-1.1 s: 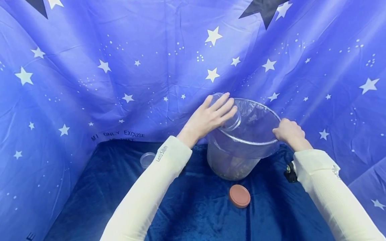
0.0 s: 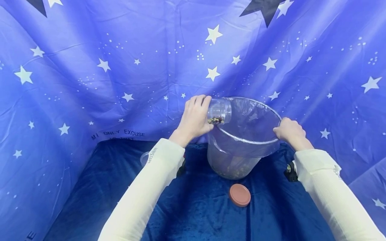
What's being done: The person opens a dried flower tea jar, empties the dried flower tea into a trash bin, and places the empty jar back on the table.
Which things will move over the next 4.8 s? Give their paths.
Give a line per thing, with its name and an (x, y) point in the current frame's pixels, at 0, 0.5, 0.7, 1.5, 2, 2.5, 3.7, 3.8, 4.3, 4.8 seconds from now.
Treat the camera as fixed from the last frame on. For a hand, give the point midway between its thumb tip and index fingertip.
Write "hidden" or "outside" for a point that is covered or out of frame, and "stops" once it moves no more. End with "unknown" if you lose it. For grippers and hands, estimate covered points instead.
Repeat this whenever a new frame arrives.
wide clear plastic jar: (215, 110) (213, 110) (213, 110) (214, 110) (215, 110) (216, 110) (223, 110) (224, 110) (224, 111) (220, 110)
left hand: (216, 111) (216, 111) (215, 111) (212, 112) (216, 107) (216, 106) (224, 105) (226, 105) (226, 105) (221, 104)

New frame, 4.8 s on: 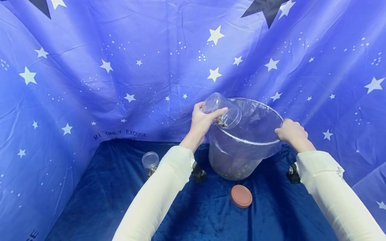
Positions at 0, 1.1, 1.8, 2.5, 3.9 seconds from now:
wide clear plastic jar: (222, 110) (233, 115) (229, 113) (241, 117) (226, 115)
left hand: (222, 105) (240, 109) (233, 105) (248, 114) (228, 110)

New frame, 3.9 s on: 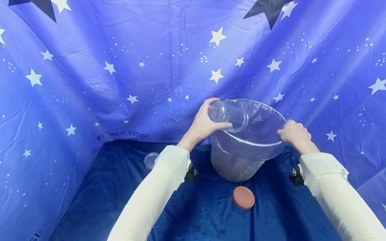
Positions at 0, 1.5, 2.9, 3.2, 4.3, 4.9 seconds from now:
wide clear plastic jar: (228, 116) (216, 122) (210, 126) (206, 125) (196, 131) (195, 141)
left hand: (230, 111) (219, 123) (213, 127) (210, 125) (201, 128) (200, 138)

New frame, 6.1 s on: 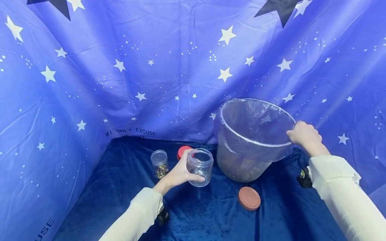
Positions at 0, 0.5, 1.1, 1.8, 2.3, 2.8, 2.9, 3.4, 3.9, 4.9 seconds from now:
wide clear plastic jar: (200, 167) (198, 173) (193, 183) (194, 186) (194, 186) (193, 187) (193, 188) (195, 190) stops
left hand: (205, 164) (203, 170) (198, 182) (199, 184) (199, 184) (198, 186) (198, 186) (200, 192) (199, 194) (196, 194)

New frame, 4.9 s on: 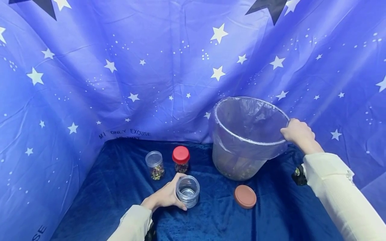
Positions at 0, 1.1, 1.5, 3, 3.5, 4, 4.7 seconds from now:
left hand: (192, 194) (193, 193) (193, 192) (188, 176) (187, 172) (182, 162) (178, 149)
right hand: (294, 130) (294, 127) (294, 126) (294, 122) (297, 114) (275, 114) (247, 119)

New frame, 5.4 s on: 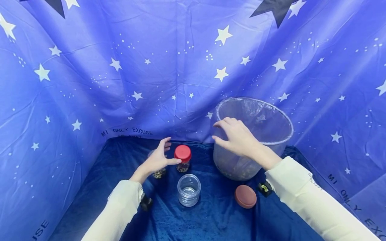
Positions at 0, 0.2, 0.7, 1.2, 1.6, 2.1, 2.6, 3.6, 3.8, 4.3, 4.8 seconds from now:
red-lidded jar of dried flower tea: (183, 158) (183, 158) (183, 158) (183, 158) (183, 158) (183, 158) (184, 160) (188, 154) (189, 154) (192, 154) (194, 153)
left hand: (180, 149) (181, 153) (184, 159) (184, 160) (186, 160) (188, 161) (189, 162) (192, 157) (194, 157) (199, 155) (200, 154)
right hand: (219, 131) (213, 138) (206, 148) (203, 156) (202, 157) (203, 157) (204, 159) (203, 155) (201, 152) stops

